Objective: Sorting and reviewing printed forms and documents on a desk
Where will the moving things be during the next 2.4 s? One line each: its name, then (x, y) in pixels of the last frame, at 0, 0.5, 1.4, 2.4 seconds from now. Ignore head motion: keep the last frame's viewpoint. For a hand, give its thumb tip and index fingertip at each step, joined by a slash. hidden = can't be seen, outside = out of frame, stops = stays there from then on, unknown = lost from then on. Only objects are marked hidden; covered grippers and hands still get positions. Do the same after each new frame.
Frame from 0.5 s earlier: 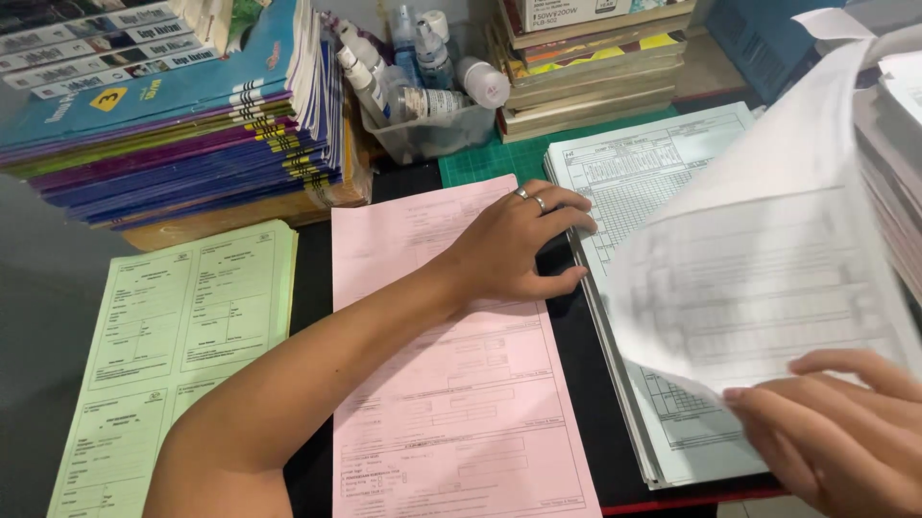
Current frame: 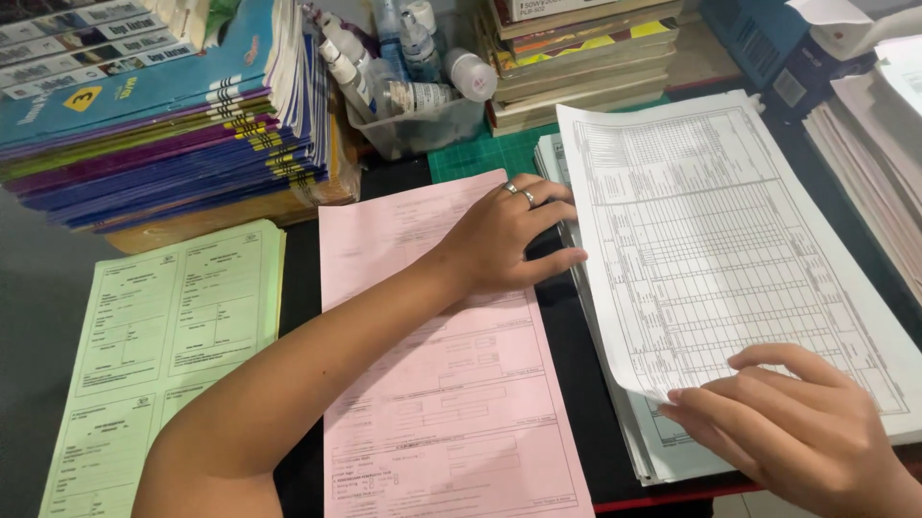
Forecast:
white printed form with table grid: (720, 252) (738, 266) (728, 289) (724, 281)
left hand: (581, 256)/(577, 224) (562, 260)/(564, 223) (572, 276)/(639, 130) (557, 274)/(626, 122)
right hand: (668, 411)/(688, 400) (690, 441)/(692, 418) (791, 476)/(852, 342) (803, 469)/(856, 338)

